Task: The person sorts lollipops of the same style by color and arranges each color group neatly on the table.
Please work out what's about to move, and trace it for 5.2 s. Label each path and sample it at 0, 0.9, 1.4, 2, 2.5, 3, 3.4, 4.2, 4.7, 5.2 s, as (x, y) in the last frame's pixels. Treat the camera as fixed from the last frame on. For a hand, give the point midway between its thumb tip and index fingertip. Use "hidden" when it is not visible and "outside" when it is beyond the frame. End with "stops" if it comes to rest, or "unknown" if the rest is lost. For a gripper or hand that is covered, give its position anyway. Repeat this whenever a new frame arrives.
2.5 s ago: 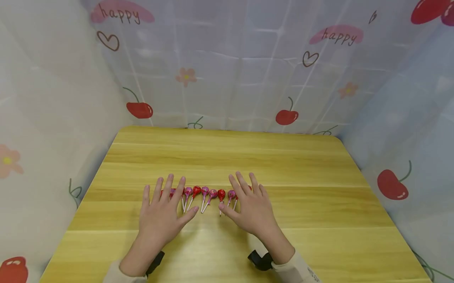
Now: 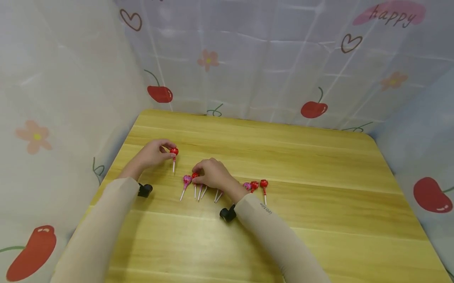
red lollipop: (195, 179) (196, 167) (193, 155) (193, 156) (195, 154) (195, 154) (195, 154) (195, 154) hidden hidden
red lollipop: (210, 182) (210, 182) (210, 182) (210, 182) (210, 182) (210, 182) (211, 178) (212, 177) (216, 156) (217, 158)
left hand: (178, 153) (181, 152) (181, 152) (181, 152) (181, 147) (212, 167) (218, 177) (219, 175) (222, 155) (223, 158)
right hand: (193, 177) (195, 165) (194, 153) (194, 154) (201, 144) (229, 160) (232, 181) (232, 184) stops

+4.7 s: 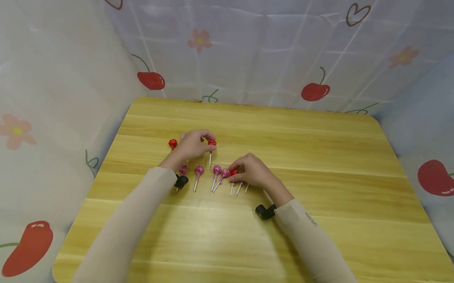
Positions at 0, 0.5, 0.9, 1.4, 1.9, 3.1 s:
red lollipop: (233, 175) (233, 175) (234, 175) (237, 158) (232, 150) (231, 153)
right hand: (230, 176) (231, 176) (231, 176) (234, 157) (230, 149) (236, 146)

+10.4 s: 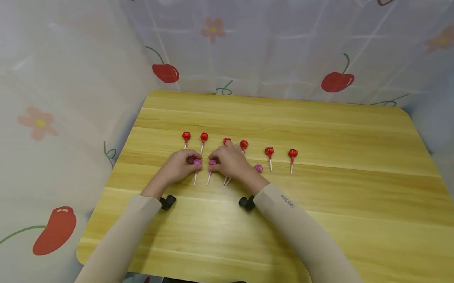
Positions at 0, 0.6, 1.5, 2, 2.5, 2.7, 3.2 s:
pink lollipop: (197, 165) (183, 171) (180, 173) stops
pink lollipop: (212, 165) (212, 165) (212, 165) (198, 172) stops
left hand: (204, 163) (190, 170) stops
right hand: (210, 165) (210, 166) (210, 166) (196, 171) (195, 176) (194, 175) (207, 163)

